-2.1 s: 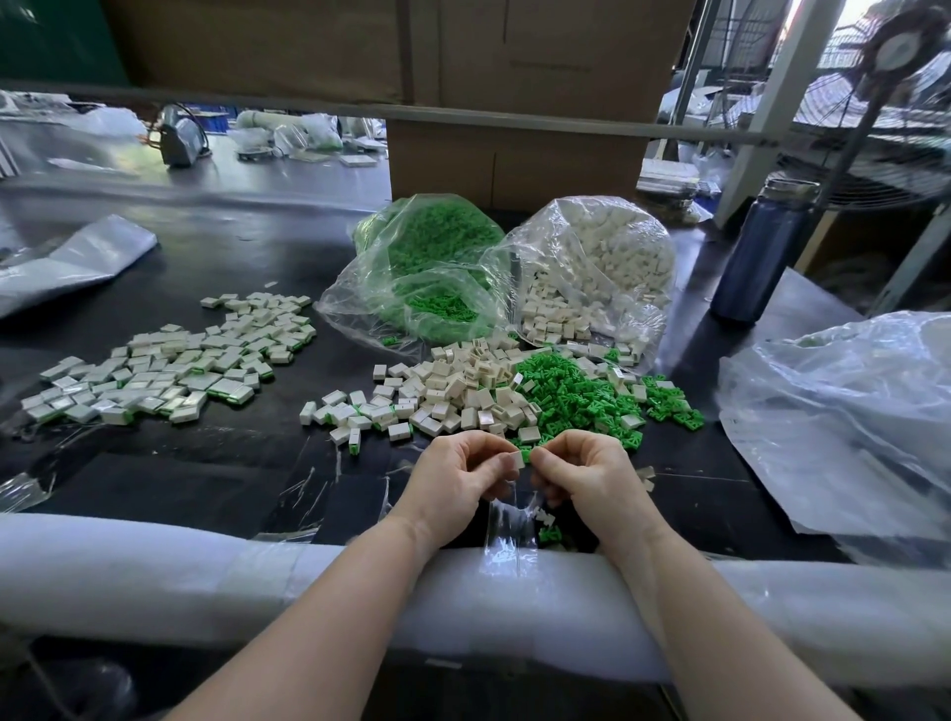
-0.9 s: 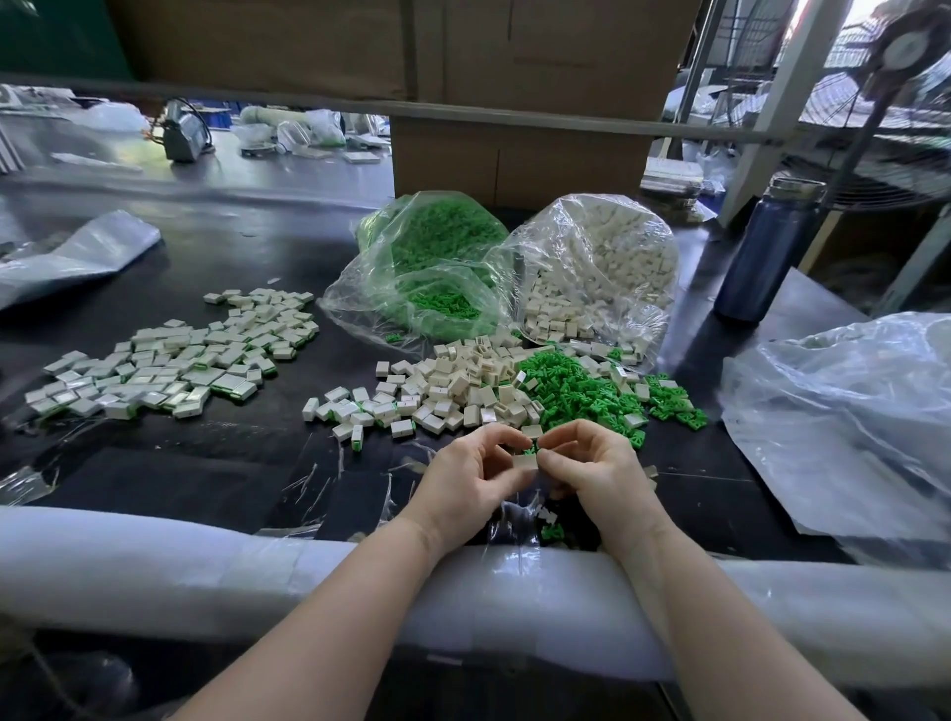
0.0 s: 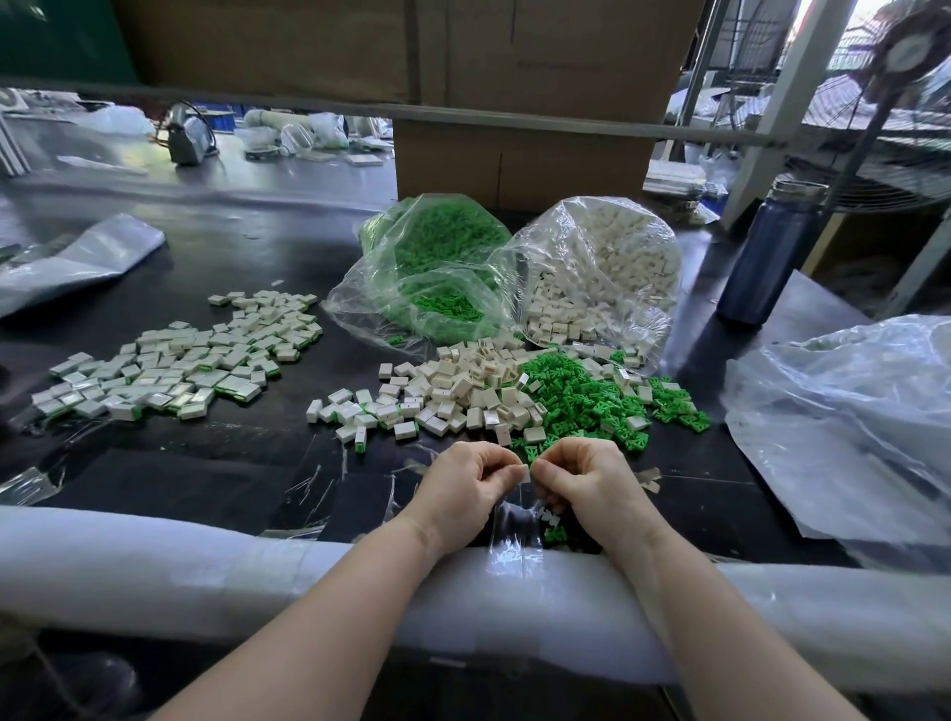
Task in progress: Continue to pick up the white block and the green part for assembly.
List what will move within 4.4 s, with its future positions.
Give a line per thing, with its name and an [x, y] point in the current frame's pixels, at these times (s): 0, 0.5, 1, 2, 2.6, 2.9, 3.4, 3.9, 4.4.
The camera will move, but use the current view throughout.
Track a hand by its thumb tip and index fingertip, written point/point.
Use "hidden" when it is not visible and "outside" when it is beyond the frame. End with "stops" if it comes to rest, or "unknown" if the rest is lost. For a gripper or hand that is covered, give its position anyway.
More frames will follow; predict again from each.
left hand: [524, 464]/[530, 470] [538, 475]/[530, 453] [525, 460]/[532, 461] [528, 464]/[532, 461] [521, 464]/[535, 459] [534, 464]/[540, 456] [536, 477]/[551, 464] stops
right hand: [525, 465]/[530, 479] [535, 458]/[537, 454] [529, 458]/[531, 469] [524, 468]/[529, 478] [527, 453]/[532, 455] [521, 450]/[504, 469] stops

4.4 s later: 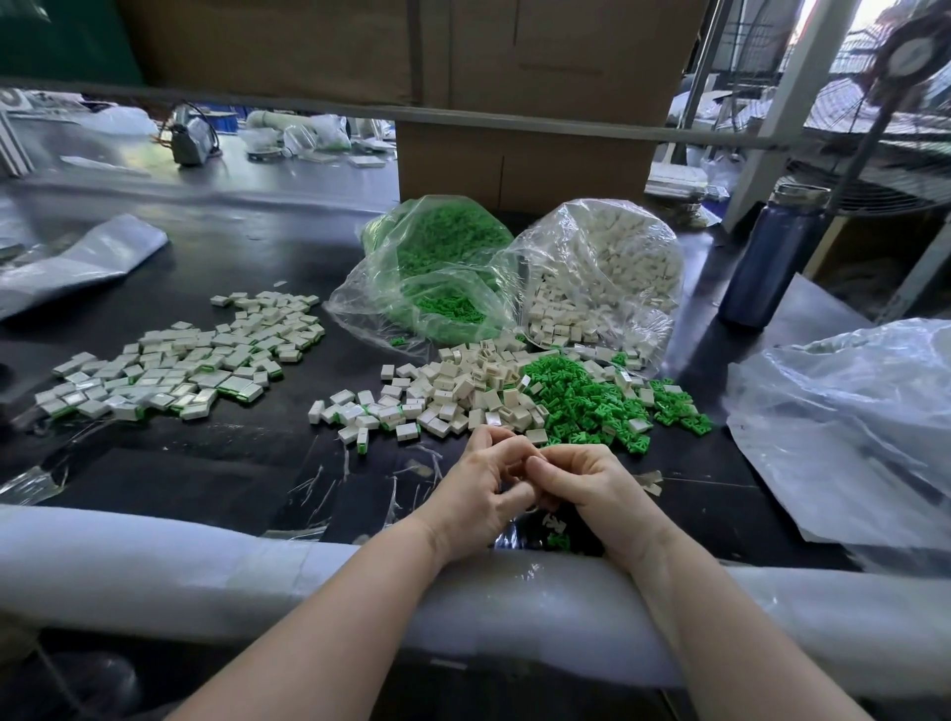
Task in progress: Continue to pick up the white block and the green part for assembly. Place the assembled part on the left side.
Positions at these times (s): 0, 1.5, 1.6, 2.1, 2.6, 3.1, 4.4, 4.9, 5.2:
white block: hidden hidden hidden [523, 465] hidden hidden [400, 431] stops
white block: hidden hidden hidden hidden [478, 461] [478, 461] [503, 467] [500, 458] [519, 450]
left hand: [535, 481]/[549, 472] [537, 478]/[551, 473] [544, 466]/[550, 463] [532, 470]/[532, 460] [465, 429]/[474, 411] [436, 430]/[408, 399] [510, 460]/[517, 447] [507, 453]/[514, 446] [524, 447]/[529, 441]
right hand: [523, 463]/[507, 474] [522, 456]/[510, 478] [527, 448]/[508, 466] [527, 461]/[531, 463] [553, 443]/[556, 452] [567, 437]/[570, 450] [539, 462]/[546, 460] [548, 449]/[545, 444] [553, 444]/[553, 440]

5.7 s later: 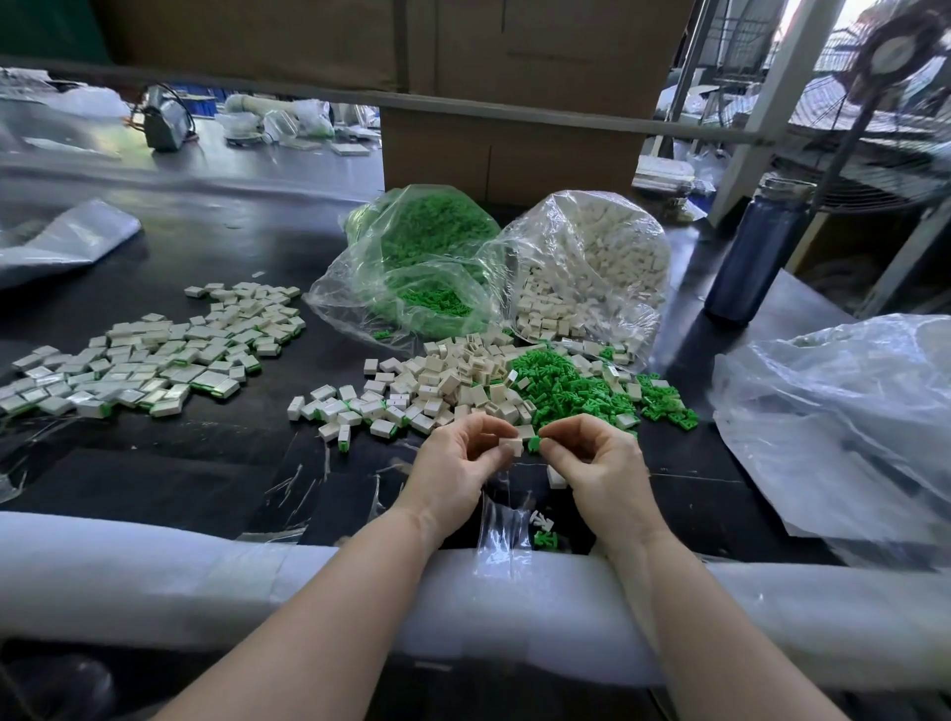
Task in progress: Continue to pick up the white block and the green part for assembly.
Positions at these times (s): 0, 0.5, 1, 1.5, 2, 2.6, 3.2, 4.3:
white block: [511, 446] [516, 449] [517, 455] [519, 468] [517, 458] [507, 450] [519, 457] [525, 458]
left hand: [517, 446]/[525, 436] [516, 449]/[523, 441] [517, 453]/[523, 449] [518, 460]/[536, 459] [515, 451]/[530, 447] [503, 435]/[517, 435] [520, 454]/[525, 453] [525, 452]/[528, 454]
right hand: [534, 441]/[535, 437] [527, 447]/[530, 440] [521, 459]/[523, 456] [522, 465]/[526, 454] [522, 446]/[524, 447] [527, 457]/[512, 433] [524, 450]/[526, 462] [529, 449]/[530, 455]

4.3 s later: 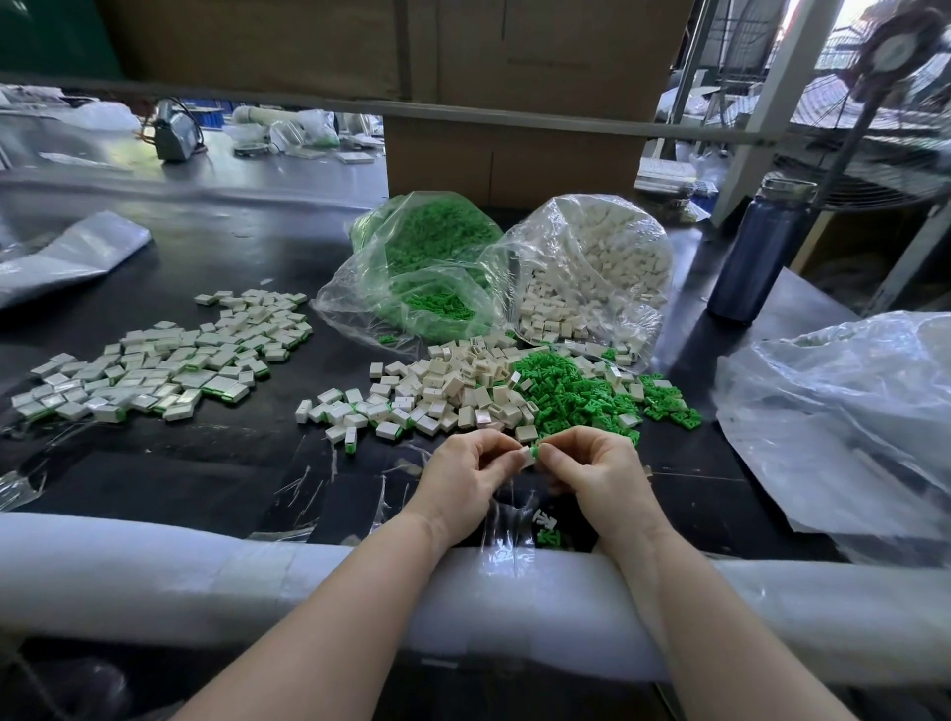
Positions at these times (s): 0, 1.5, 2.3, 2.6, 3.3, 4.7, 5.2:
left hand: [527, 452]/[530, 453] [518, 455]/[531, 451] [536, 471]/[548, 463] [538, 461]/[545, 456] [542, 469]/[548, 464] stops
right hand: [532, 449]/[532, 454] [529, 442]/[524, 441] [515, 454]/[498, 465] stops

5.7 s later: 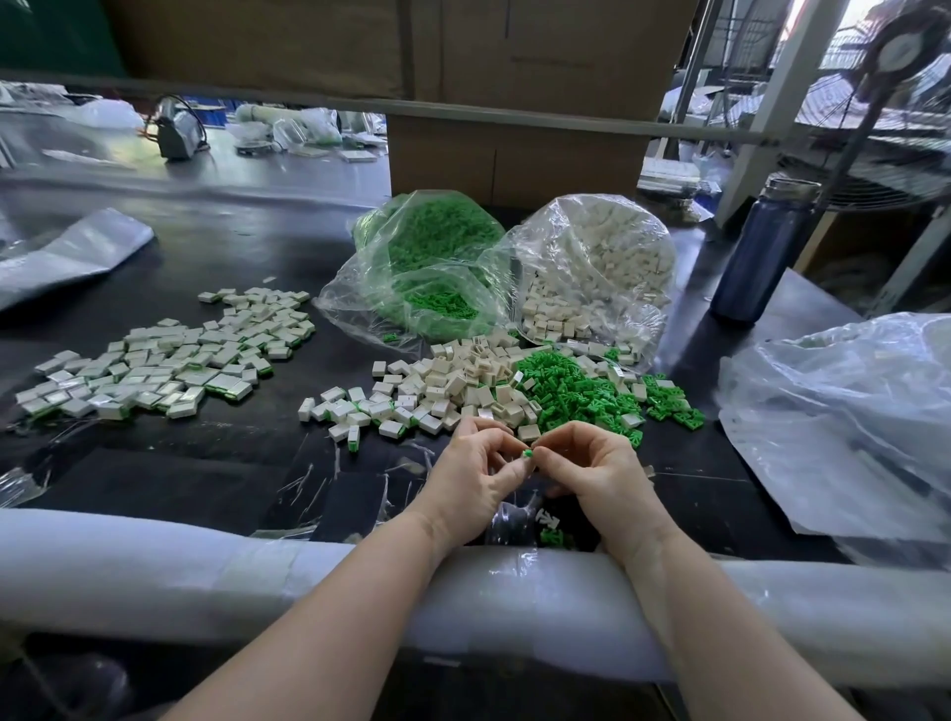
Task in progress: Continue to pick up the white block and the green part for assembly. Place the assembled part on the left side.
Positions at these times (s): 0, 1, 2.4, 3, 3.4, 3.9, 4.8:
white block: [523, 459] hidden [398, 431] stops
white block: hidden [536, 454] [517, 466] [527, 462] [523, 460] [523, 468] [525, 457]
green plastic part: hidden [573, 457] [546, 444] [534, 450] [531, 454] [532, 466] [540, 454]
left hand: [535, 458]/[531, 460] [446, 430]/[415, 402] [526, 461]/[530, 445] [533, 462]/[536, 451] [526, 460]/[528, 451] [521, 460]/[536, 458] [530, 459]/[536, 443]
right hand: [528, 454]/[532, 453] [584, 438]/[576, 435] [545, 448]/[547, 438] [536, 449]/[525, 439] [531, 455]/[529, 454] [532, 466]/[529, 456] [538, 447]/[536, 448]

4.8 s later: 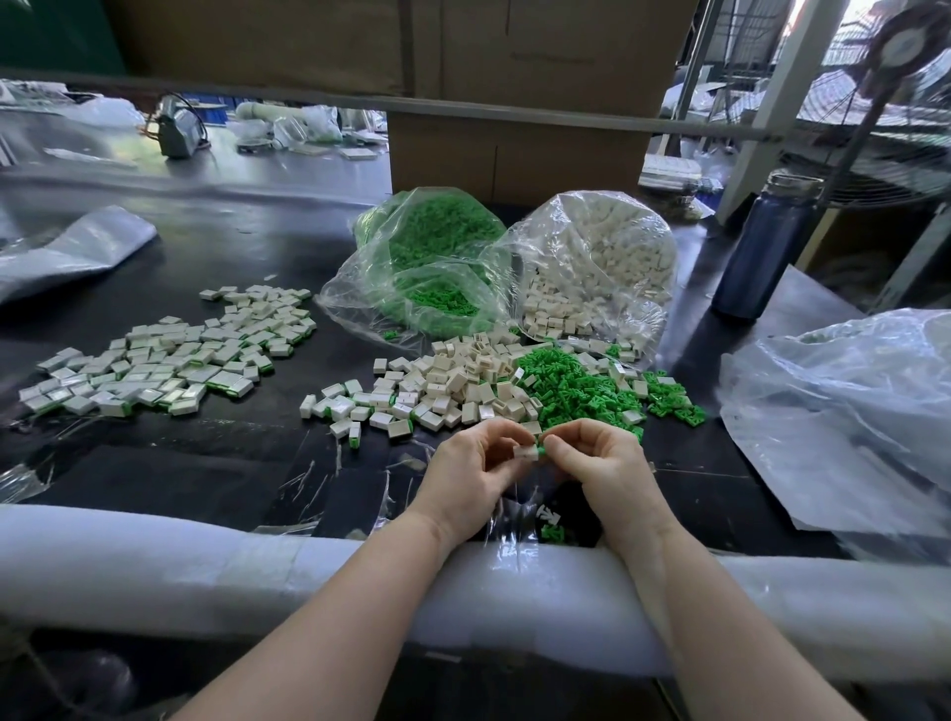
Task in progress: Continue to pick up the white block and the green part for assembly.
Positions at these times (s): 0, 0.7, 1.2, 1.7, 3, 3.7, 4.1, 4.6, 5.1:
left hand: [531, 456]/[537, 440] [524, 453]/[535, 454] [528, 451]/[531, 448] [524, 452]/[532, 459] [527, 453]/[542, 447] [545, 472]/[555, 463] stops
right hand: [539, 443]/[537, 444] [535, 453]/[533, 459] [538, 448]/[537, 449] [530, 453]/[531, 461] [530, 437]/[518, 439] [526, 462]/[508, 464] stops

